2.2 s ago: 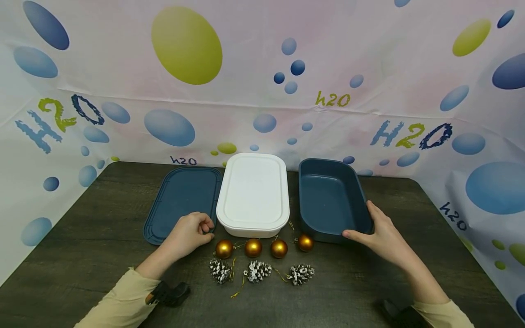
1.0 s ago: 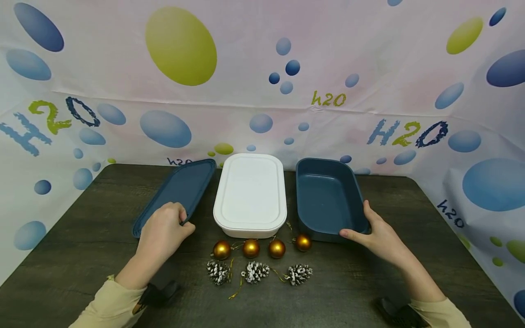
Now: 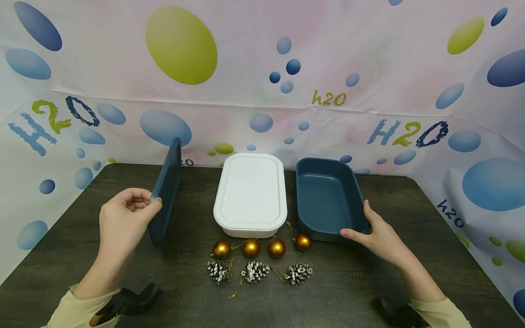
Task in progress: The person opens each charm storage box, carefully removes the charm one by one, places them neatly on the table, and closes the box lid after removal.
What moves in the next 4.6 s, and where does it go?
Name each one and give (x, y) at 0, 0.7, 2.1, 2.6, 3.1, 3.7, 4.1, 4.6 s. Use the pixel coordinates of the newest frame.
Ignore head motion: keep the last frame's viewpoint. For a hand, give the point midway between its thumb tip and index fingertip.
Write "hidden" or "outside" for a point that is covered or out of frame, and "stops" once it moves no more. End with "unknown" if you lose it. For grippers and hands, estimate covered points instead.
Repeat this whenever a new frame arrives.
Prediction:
blue plastic lid: (167, 190) (164, 187) (167, 192) (176, 185) (186, 177) (223, 182) (245, 184) (269, 187)
left hand: (155, 199) (147, 196) (130, 199) unknown

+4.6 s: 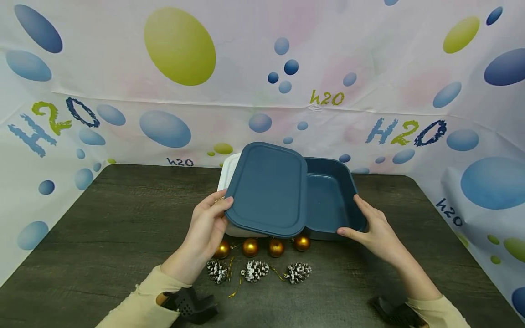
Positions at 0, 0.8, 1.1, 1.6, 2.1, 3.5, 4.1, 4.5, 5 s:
blue plastic lid: (268, 187) (296, 193) (299, 194) (305, 194) (315, 197) (325, 191) stops
left hand: (229, 195) (257, 197) (260, 194) (267, 195) (278, 201) (295, 205) (299, 210) stops
right hand: (347, 212) (339, 216) (338, 218) (344, 215) (356, 213) (368, 211) (371, 208) (371, 210) (366, 213)

